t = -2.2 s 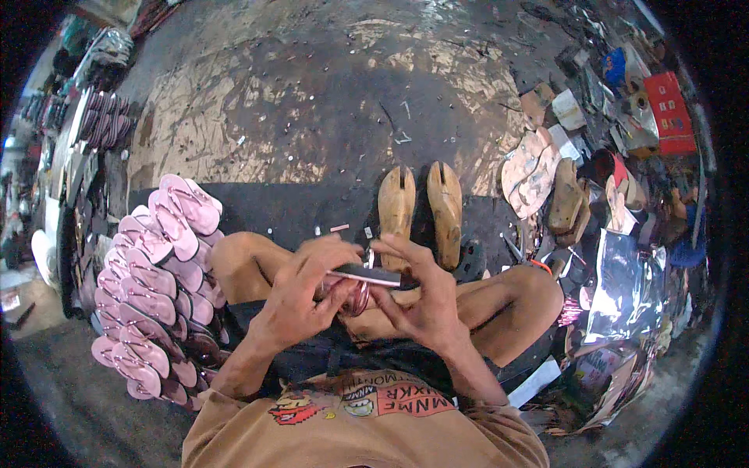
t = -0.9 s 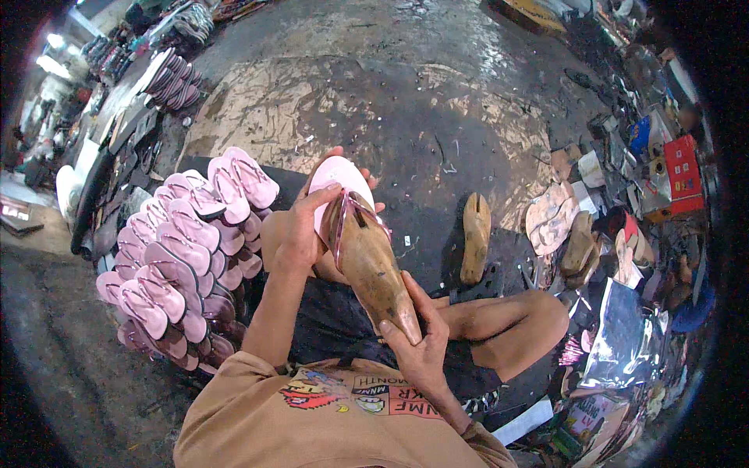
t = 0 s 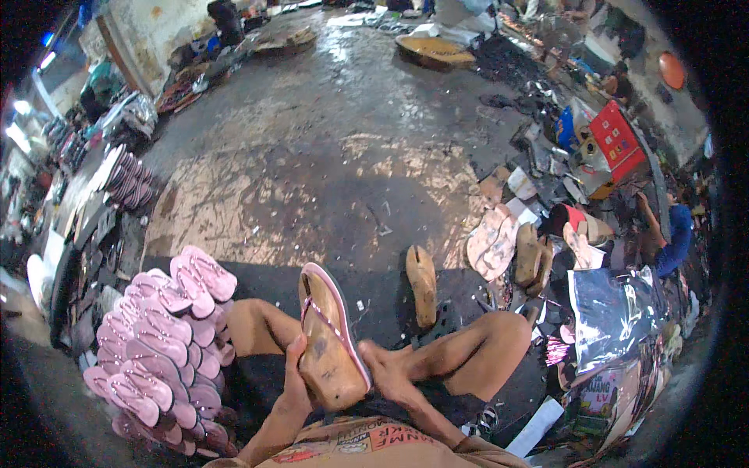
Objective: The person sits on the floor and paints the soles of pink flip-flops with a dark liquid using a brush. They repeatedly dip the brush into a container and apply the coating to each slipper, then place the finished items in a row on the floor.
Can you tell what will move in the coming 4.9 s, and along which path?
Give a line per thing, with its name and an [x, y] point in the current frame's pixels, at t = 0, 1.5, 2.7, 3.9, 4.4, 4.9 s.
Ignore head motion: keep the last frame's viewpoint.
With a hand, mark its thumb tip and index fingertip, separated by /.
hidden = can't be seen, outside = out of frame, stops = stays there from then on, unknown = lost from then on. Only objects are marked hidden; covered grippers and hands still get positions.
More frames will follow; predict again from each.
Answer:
pink flip-flop with black sole: [336, 330] [379, 278] [334, 317] [186, 281] stops
wooden shoe last: [326, 345] [391, 302] [379, 264] stops
left hand: [293, 334]/[329, 332] [337, 326]/[345, 324] [317, 351]/[299, 321] [202, 284]/[202, 272] [166, 280]/[166, 269] [327, 255]/[311, 233]
right hand: [362, 349]/[352, 343] [373, 361]/[403, 303] [351, 306]/[372, 252] [420, 306]/[418, 276] [539, 252]/[539, 248] [538, 181]/[534, 186]

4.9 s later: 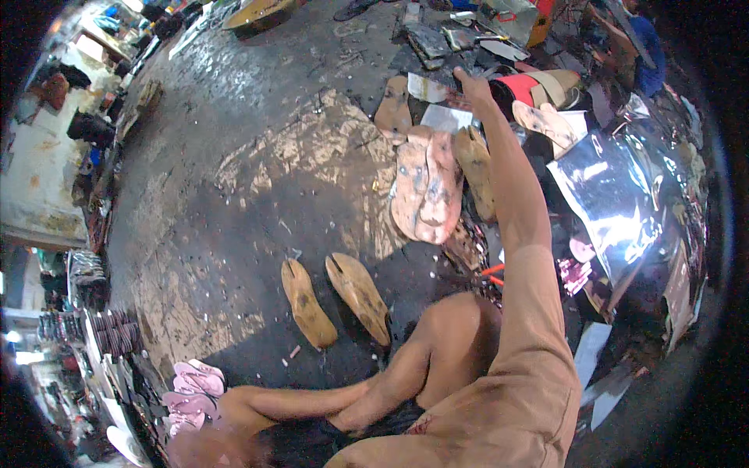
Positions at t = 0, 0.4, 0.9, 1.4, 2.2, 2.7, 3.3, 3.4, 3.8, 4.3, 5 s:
wooden shoe last: [308, 303] [314, 287] [287, 280] [288, 282] [285, 283] [285, 274] [359, 166] [370, 161] [416, 139] stops
wooden shoe last: [358, 297] [361, 286] [322, 275] [318, 274] [316, 275] [318, 268] [407, 109] stops
dark square cover sheet: [442, 53] [442, 53] [442, 53] [442, 53] [416, 95] [458, 69] [519, 163] [488, 180] [318, 307] [333, 302] [351, 284]
gray stone-like slab: [428, 42] [428, 42] [428, 42] [428, 42] [428, 42] [450, 24] [527, 133] [407, 211] [246, 318] [234, 371] [253, 338]
brush with yellow-tipped handle: [474, 42] [474, 42] [474, 42] [474, 42] [472, 62] [526, 58] [598, 163] [549, 203] [156, 444] [177, 460] [169, 467]
left hand: [218, 369]/[199, 351] [384, 319]/[344, 298] [333, 306]/[307, 298] [332, 310]/[307, 303] [332, 310]/[305, 298] [319, 301]/[297, 291] [351, 189]/[337, 157] [305, 233]/[291, 205] [274, 341]/[271, 317] [277, 333]/[290, 310] [280, 319]/[296, 300]
right hand: [449, 67]/[450, 76] [447, 76]/[447, 79] [424, 93]/[432, 97] [455, 84]/[458, 90] [454, 70]/[448, 80] [503, 46]/[493, 56] [598, 140]/[574, 129] [573, 150]/[546, 142] [320, 280]/[332, 268] [353, 305]/[346, 290] [316, 363]/[260, 345]

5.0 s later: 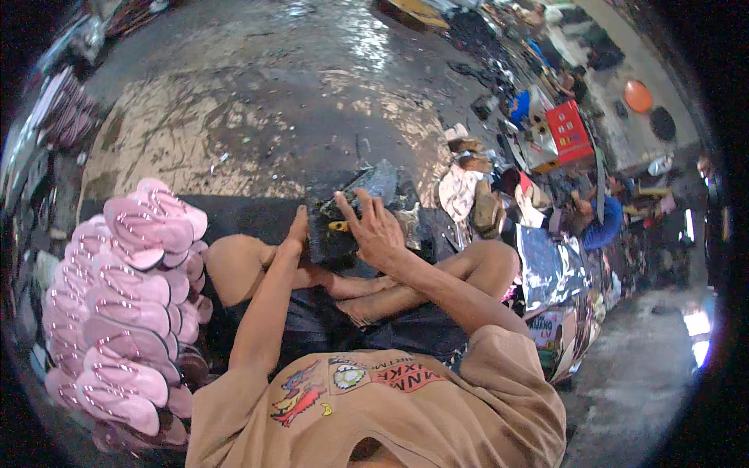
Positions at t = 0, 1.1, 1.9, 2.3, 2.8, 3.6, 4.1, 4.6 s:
pink flip-flop with black sole: [147, 223] [147, 223] [130, 249] [101, 242] [254, 264] [278, 236] [278, 231] [289, 222]
dark square cover sheet: [351, 220] [477, 175] stops
brush with yellow-tipped handle: [369, 222] hidden [430, 194] [419, 192] [393, 202] [422, 215] [423, 231] [443, 186]
left hand: [321, 201]/[338, 197] [318, 245]/[313, 204] [123, 240]/[123, 246] [99, 248]/[90, 246] [261, 302]/[255, 278] [263, 258]/[276, 245] [263, 244]/[280, 230] [269, 234]/[287, 218]
right hand: [363, 244]/[342, 199] [528, 198]/[528, 198] [421, 191]/[418, 192] [415, 192]/[409, 193] [387, 207]/[391, 201] [413, 213]/[417, 218] [427, 211]/[420, 218] [444, 170]/[435, 169]

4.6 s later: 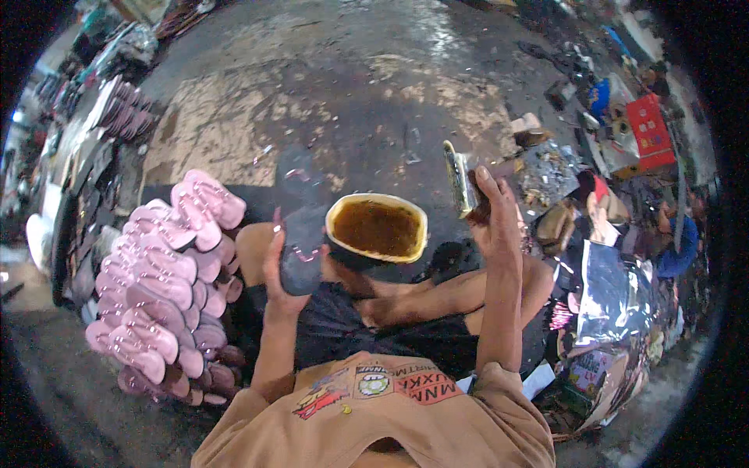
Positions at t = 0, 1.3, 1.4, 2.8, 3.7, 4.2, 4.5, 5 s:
pink flip-flop with black sole: [300, 222] [353, 209] [346, 201] [372, 234] [330, 83] stops
brush with yellow-tipped handle: [474, 190] [389, 211] [360, 257] [497, 151] [538, 190] [447, 238] [450, 218] [400, 207]
left hand: [278, 234]/[302, 218] [309, 226]/[333, 215] [308, 218]/[331, 205] [326, 249]/[363, 233] [295, 97]/[304, 95] [302, 91]/[305, 95] [308, 191]/[311, 191] [213, 214]/[201, 221]
right hand: [477, 169]/[470, 166] [328, 331]/[324, 302] [329, 319]/[327, 288] [442, 159]/[457, 161] [512, 177]/[519, 173] [444, 233]/[429, 230] [465, 209]/[448, 214] [400, 215]/[408, 208]

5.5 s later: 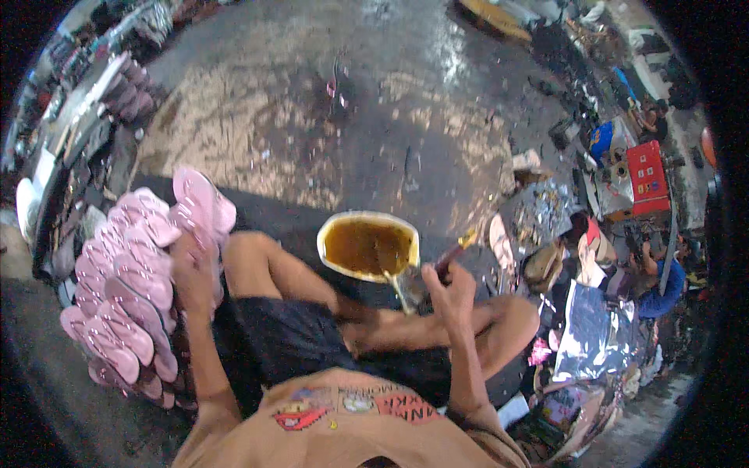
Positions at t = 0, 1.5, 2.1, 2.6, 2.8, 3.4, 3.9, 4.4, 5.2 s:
pink flip-flop with black sole: [195, 216] [356, 283] [364, 246] [372, 244] [358, 228] [296, 88] [312, 97] [308, 91] [308, 91]
pink flip-flop with black sole: [220, 211] [220, 211] [220, 211] [220, 211] [220, 211] [220, 211] [220, 211] [196, 193] [313, 247]
brush with yellow-tipped handle: [433, 269] [501, 202] [426, 282] [483, 238] [352, 364] [491, 236] [481, 235] [383, 245] [471, 216]
left hand: [202, 244]/[194, 239] [290, 283]/[338, 273] [324, 235]/[352, 226] [321, 238]/[351, 226] [311, 224]/[339, 216] [270, 102]/[280, 98] [290, 99]/[291, 97] [205, 194]/[197, 203] [285, 269]/[310, 246]
right hand: [436, 264]/[441, 271] [449, 207]/[460, 200] [347, 317]/[351, 306] [406, 258]/[426, 241] [348, 327]/[362, 305] [450, 230]/[458, 229] [471, 227]/[475, 235] [388, 249]/[399, 239] [466, 221]/[472, 210]

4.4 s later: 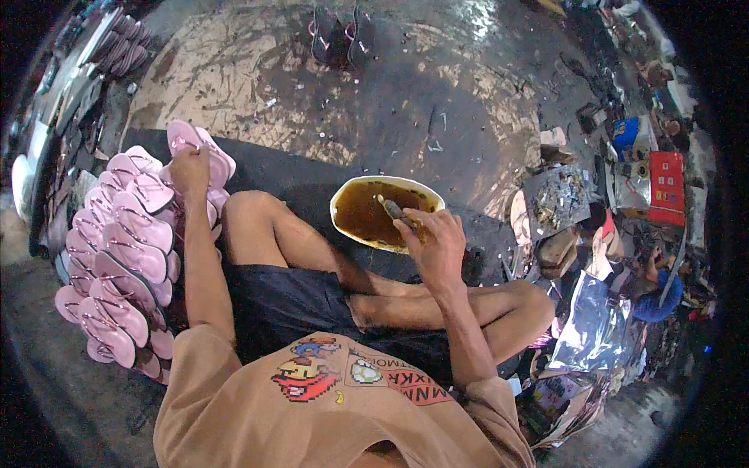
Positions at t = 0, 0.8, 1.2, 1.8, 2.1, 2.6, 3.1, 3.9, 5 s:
pink flip-flop with black sole: [191, 150] [326, 222] [363, 239] [360, 264] [375, 212] [379, 201] [188, 177] [367, 204] [389, 190]
brush with yellow-tipped handle: [403, 218] [507, 202] [426, 267] [411, 242] [427, 293] [459, 255] [420, 210] [468, 235] [393, 350]
left hand: [202, 150]/[193, 160] [292, 247]/[322, 219] [305, 250]/[350, 237] [309, 279]/[350, 248] [332, 246]/[354, 219] [328, 200]/[355, 179] [189, 208]/[184, 174] [325, 211]/[344, 183] [341, 195]/[371, 169]
right hand: [409, 223]/[421, 212] [503, 207]/[508, 194] [410, 249]/[434, 240] [418, 245]/[445, 224] [398, 298]/[402, 280] [338, 331]/[357, 305] [412, 216]/[424, 206] [444, 246]/[454, 224] [378, 340]/[380, 320]

